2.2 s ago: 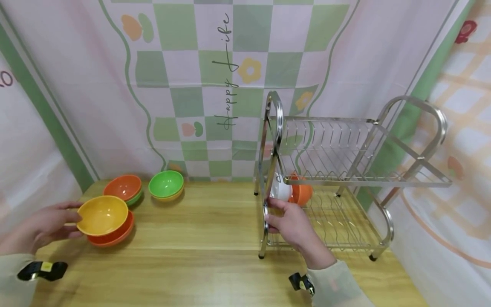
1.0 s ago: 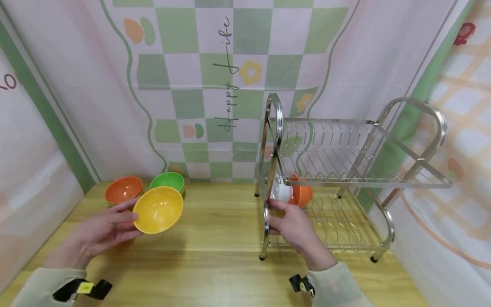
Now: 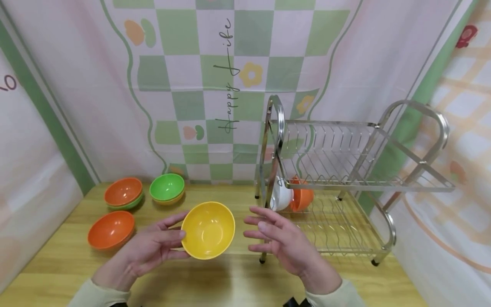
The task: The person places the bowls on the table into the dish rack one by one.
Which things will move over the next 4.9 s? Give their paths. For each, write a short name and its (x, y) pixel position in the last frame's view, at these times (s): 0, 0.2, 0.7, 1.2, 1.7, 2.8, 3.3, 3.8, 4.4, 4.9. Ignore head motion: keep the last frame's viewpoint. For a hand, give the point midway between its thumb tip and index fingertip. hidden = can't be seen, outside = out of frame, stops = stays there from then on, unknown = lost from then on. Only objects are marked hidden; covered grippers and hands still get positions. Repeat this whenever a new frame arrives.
yellow plastic bowl: (208, 230) (212, 233) (218, 236) (231, 240) (273, 249) (330, 199) (329, 199) (323, 198) stops
left hand: (201, 222) (205, 224) (212, 228) (223, 232) (245, 222) (277, 210) stops
right hand: (264, 216) (257, 218) (249, 223) (259, 227) (302, 231) (355, 192) (346, 186) (335, 187) (331, 186) (337, 178)

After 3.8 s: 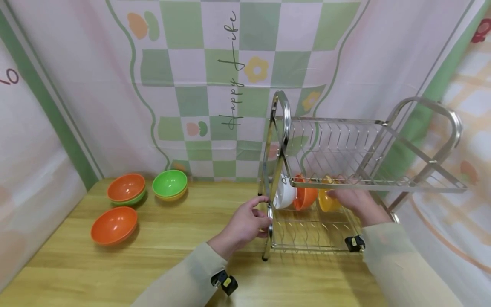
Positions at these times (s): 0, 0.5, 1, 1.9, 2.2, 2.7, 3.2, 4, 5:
left hand: (281, 209) (282, 209) (281, 209) (282, 209) (281, 209) (281, 209) (279, 207) (216, 207) (104, 206)
right hand: (340, 185) (336, 184) (343, 177) (345, 182) (339, 192) (315, 197) (286, 201) (279, 209) (279, 209)

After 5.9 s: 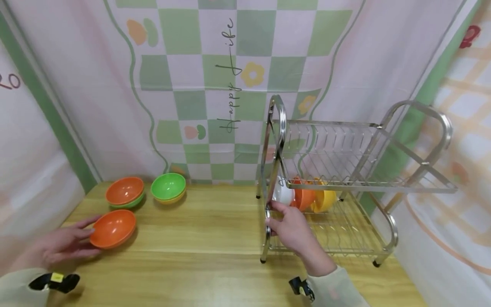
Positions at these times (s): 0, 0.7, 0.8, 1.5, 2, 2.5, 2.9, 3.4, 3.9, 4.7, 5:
orange plastic bowl: (113, 229) (115, 228) (116, 228) (144, 231) (171, 233) (191, 238) (204, 243) (213, 244) (226, 246) (304, 226) (314, 220)
left hand: (109, 225) (111, 226) (111, 226) (139, 225) (169, 225) (187, 230) (200, 232) (209, 233) (217, 232) (246, 219) (258, 216)
right hand: (277, 211) (277, 210) (277, 210) (277, 210) (277, 211) (256, 229) (244, 229) (243, 229) (254, 231) (333, 217) (344, 212)

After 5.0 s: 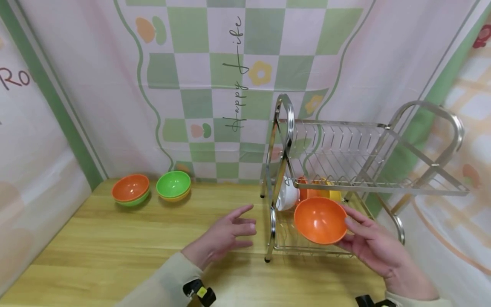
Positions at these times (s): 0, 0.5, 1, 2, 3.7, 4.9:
orange plastic bowl: (321, 220) (345, 204) (346, 203) (347, 202) stops
left hand: (263, 215) (278, 211) (283, 210) (283, 210) (283, 211) (246, 192)
right hand: (351, 213) (374, 195) unknown

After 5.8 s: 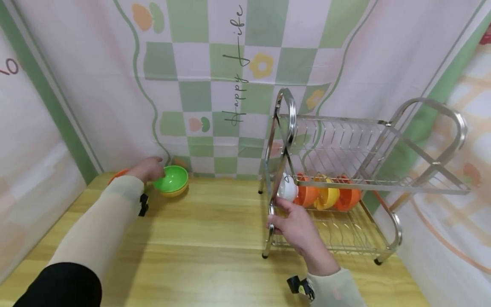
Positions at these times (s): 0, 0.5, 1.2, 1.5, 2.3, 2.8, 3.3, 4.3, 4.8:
green plastic bowl: (172, 179) (175, 182) (178, 187) (177, 189) (175, 186) (177, 176) (190, 178) (212, 208) (221, 217)
yellow plastic bowl: (173, 194) (175, 197) (180, 203) (178, 206) (178, 195) stops

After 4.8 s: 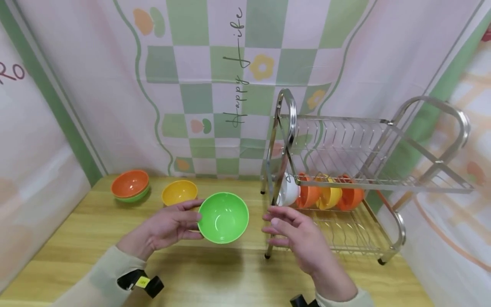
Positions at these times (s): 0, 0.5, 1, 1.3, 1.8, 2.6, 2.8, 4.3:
green plastic bowl: (223, 217) (236, 227) (239, 231) (255, 233) (310, 221) (308, 218) (303, 221) (294, 222)
left hand: (216, 210) (228, 219) (233, 222) (243, 220) (266, 207) (284, 205) stops
right hand: (279, 215) (268, 215) (267, 219) (285, 220) (337, 207) (319, 208) (312, 209) (305, 208)

